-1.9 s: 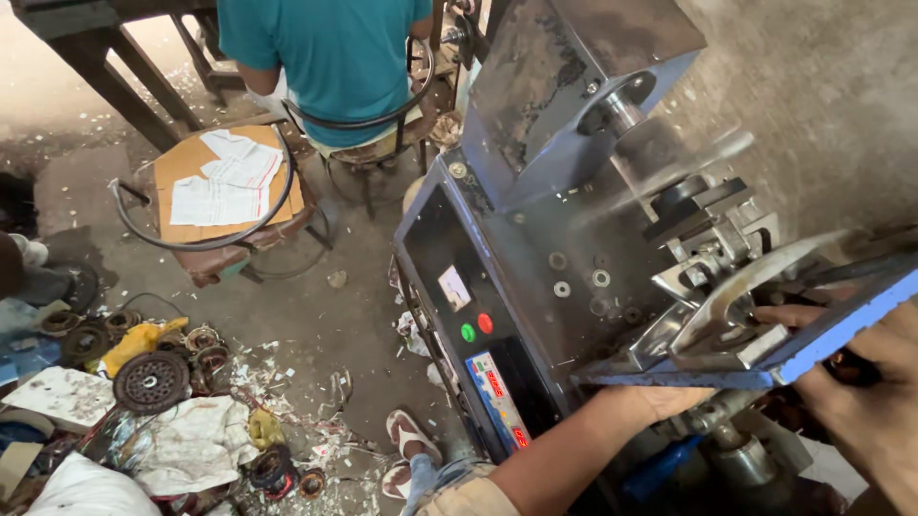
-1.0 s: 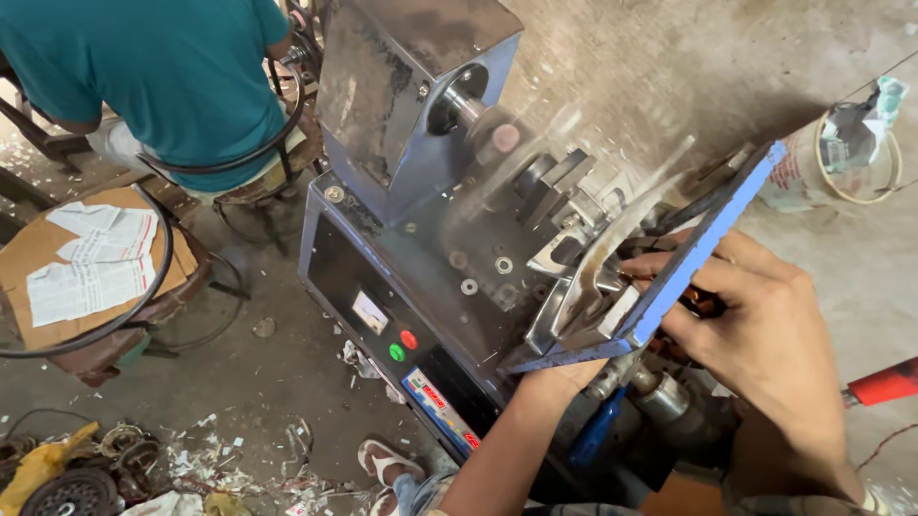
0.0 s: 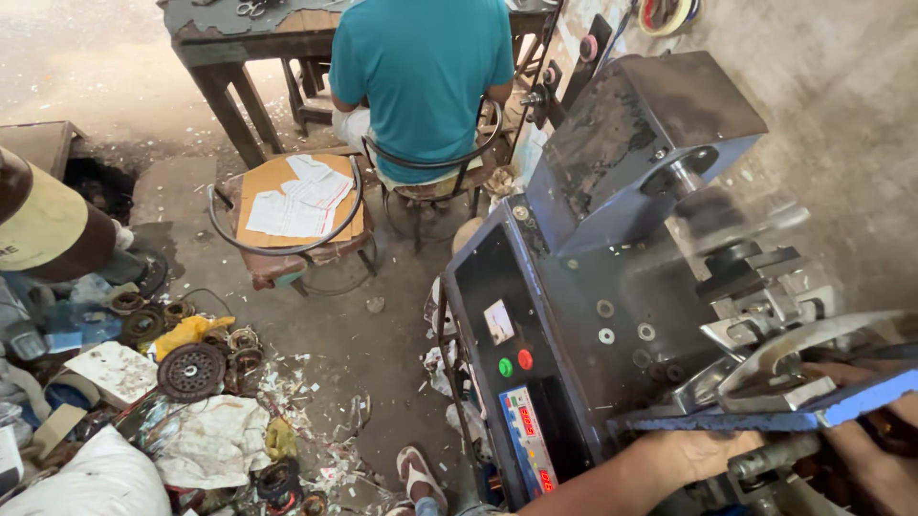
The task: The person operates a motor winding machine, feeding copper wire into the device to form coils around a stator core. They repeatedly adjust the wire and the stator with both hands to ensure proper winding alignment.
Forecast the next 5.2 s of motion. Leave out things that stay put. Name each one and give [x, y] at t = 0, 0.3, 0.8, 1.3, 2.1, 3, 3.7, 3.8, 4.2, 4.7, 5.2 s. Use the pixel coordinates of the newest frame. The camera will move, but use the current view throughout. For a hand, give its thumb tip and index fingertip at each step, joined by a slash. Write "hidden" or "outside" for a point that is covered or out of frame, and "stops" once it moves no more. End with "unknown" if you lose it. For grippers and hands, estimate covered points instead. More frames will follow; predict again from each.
stator core with copper coils: [887, 440] [887, 432] [883, 453] [893, 448] [906, 442] [891, 459] stops
left hand: [750, 419]/[796, 403] [754, 406]/[784, 387] [728, 392]/[760, 393] [776, 401]/[811, 403] [772, 392]/[805, 394] [713, 391]/[748, 393] [723, 385]/[768, 392] [720, 384]/[766, 390] [723, 392]/[757, 389] [717, 393]/[752, 395] [715, 393]/[754, 398]
right hand: [815, 408]/[806, 379] [813, 403]/[813, 365] [822, 426]/[825, 381] [818, 409]/[807, 381] [819, 408]/[811, 374] [828, 436]/[828, 386] [820, 435]/[826, 383] [819, 434]/[826, 382] [821, 435]/[825, 386] stops

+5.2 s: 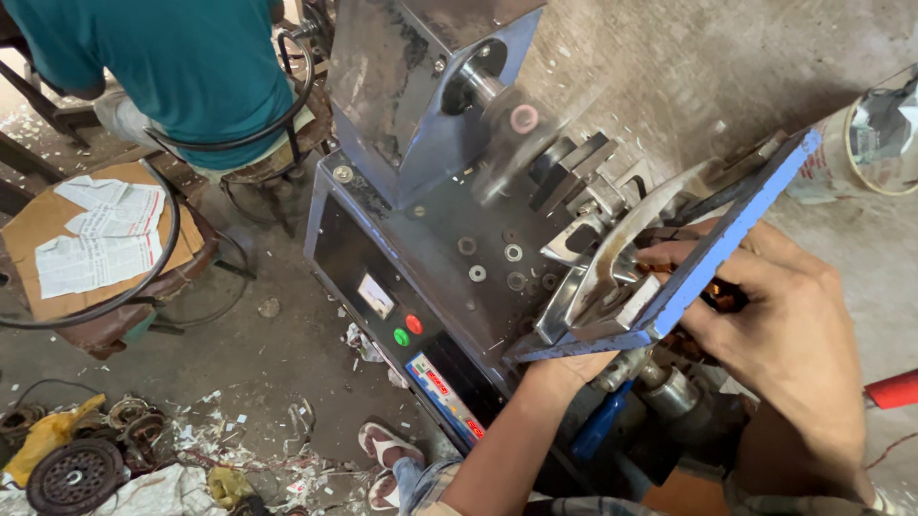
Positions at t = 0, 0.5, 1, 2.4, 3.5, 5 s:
stator core with copper coils: [717, 298] [713, 291] [715, 296] [716, 294] [718, 296] [692, 287]
left hand: [586, 273]/[617, 264] [600, 269]/[625, 260] [588, 271]/[616, 262] [584, 270]/[613, 261] [594, 274]/[615, 260] [521, 85]/[510, 25]
right hand: [667, 296]/[655, 251] [658, 296]/[654, 246] [667, 293]/[658, 248] [663, 294]/[656, 248] [666, 293]/[655, 246] [649, 288]/[642, 251]

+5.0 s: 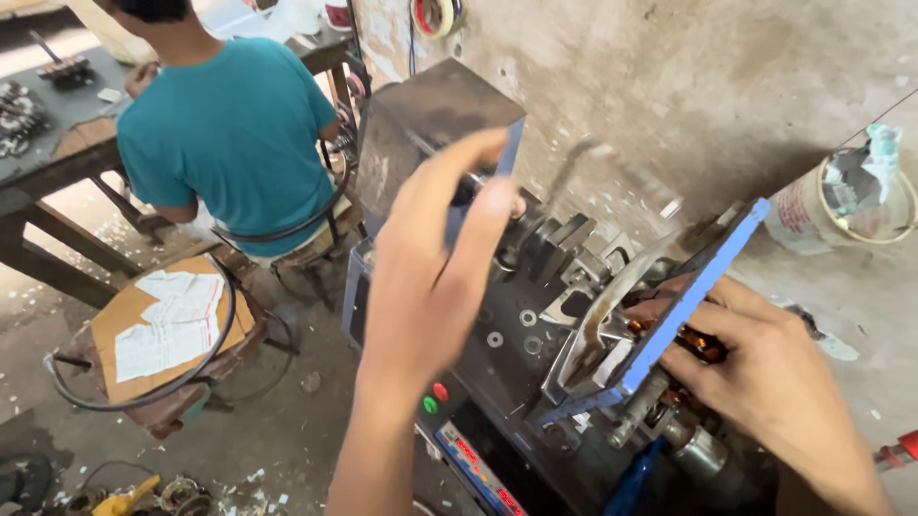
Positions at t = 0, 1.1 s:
stator core with copper coils: [694, 344] [675, 353]
left hand: [492, 197]/[486, 150] [457, 362]/[477, 356]

